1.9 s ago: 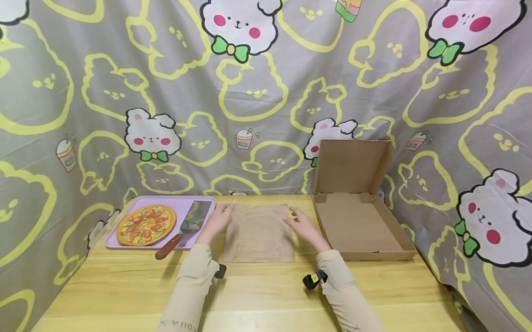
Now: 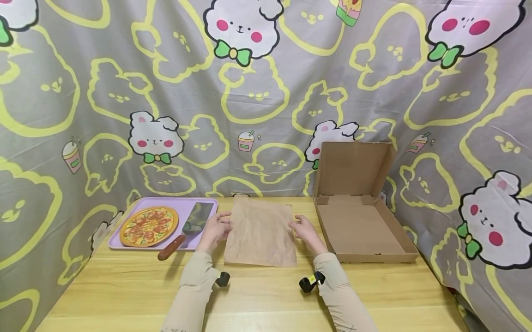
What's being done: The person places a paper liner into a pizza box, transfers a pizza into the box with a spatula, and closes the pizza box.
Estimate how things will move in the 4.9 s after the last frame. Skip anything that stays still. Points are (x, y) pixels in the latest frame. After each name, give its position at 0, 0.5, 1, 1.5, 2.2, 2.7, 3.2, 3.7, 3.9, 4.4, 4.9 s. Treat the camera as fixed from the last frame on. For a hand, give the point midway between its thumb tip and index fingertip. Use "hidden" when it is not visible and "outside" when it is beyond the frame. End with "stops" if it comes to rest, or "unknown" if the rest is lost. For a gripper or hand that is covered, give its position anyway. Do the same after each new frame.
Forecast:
brown paper liner: (262, 233) (262, 229) (267, 224) (284, 217) (322, 214) (348, 215) (360, 215) (360, 220) (360, 223) (357, 226) (359, 229)
left hand: (231, 222) (231, 216) (236, 211) (251, 207) (287, 205) (314, 206) (329, 210) (335, 210) (338, 210) (343, 211) (346, 216)
right hand: (294, 221) (293, 225) (301, 218) (319, 209) (358, 205) (383, 207) (395, 207) (394, 213) (394, 214) (390, 214) (383, 210)

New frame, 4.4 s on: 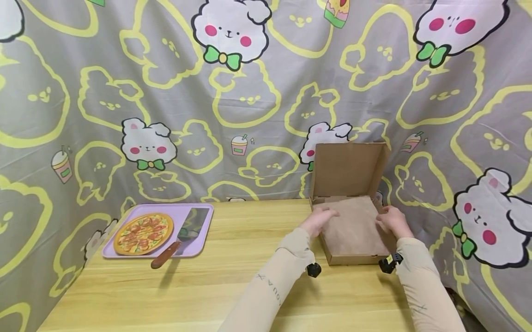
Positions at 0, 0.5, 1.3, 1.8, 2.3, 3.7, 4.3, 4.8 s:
left hand: (338, 212) (340, 217) (358, 245) unknown
right hand: (385, 215) (379, 210) (349, 224) (356, 227) (363, 222) (369, 240) (370, 232) (364, 223)

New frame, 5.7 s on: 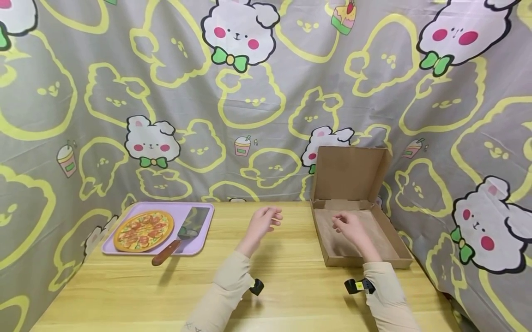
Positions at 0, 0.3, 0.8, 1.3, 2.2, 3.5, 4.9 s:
metal spatula with wooden handle: (183, 235) (183, 235) (183, 235) (183, 235) (183, 235) (180, 235) (196, 232)
left hand: (279, 210) (265, 208) (232, 206) (192, 202) (132, 203) (114, 216) (175, 223)
right hand: (335, 220) (322, 221) (297, 222) (265, 229) (195, 251) (160, 261) (196, 245)

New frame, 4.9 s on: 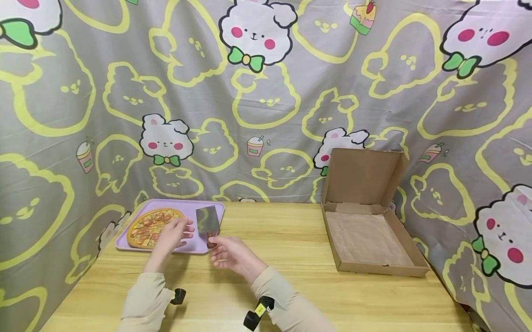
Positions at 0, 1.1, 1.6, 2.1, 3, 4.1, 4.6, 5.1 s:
metal spatula with wooden handle: (210, 231) (228, 224) (231, 223) (224, 220) (220, 217) (234, 214) (238, 216) (237, 219)
left hand: (187, 222) (226, 230) (234, 224) (231, 222) (234, 221) (207, 231) (163, 230) (123, 236)
right hand: (208, 245) (244, 237) (252, 235) (249, 233) (246, 231) (263, 225) stops

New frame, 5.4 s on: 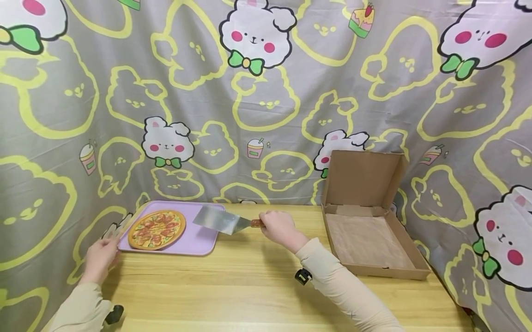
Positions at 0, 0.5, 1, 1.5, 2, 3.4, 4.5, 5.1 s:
metal spatula with wooden handle: (234, 222) (233, 227) (227, 230) (218, 228) (212, 224) (184, 231) (190, 228) (209, 224)
round pizza: (157, 230) (157, 230) (157, 230) (157, 230) (157, 230) (153, 229) (161, 227) (178, 221)
right hand: (264, 227) (260, 227) (250, 226) (238, 218) (229, 212) (200, 230) (203, 231) (225, 227)

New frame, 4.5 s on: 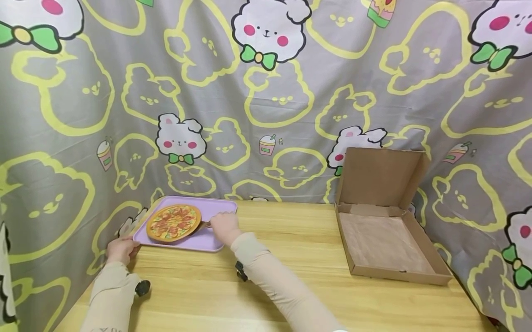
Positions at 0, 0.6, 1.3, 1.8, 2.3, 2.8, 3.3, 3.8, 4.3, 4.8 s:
metal spatula with wooden handle: (202, 225) (220, 221) (235, 221) (248, 221) (266, 220) (288, 222) (303, 226) (324, 228) (344, 230) (363, 234)
round pizza: (174, 223) (190, 218) (204, 216) (216, 216) (232, 215) (254, 215) (271, 216) (291, 215) (309, 216) (327, 219)
left hand: (134, 243) (133, 244) (133, 242) (141, 228) (160, 219) (183, 211) (200, 211) (215, 211) (232, 211) (249, 213)
right hand: (215, 228) (236, 225) (252, 224) (266, 224) (283, 224) (306, 226) (324, 232) (346, 235) (365, 238) (388, 244)

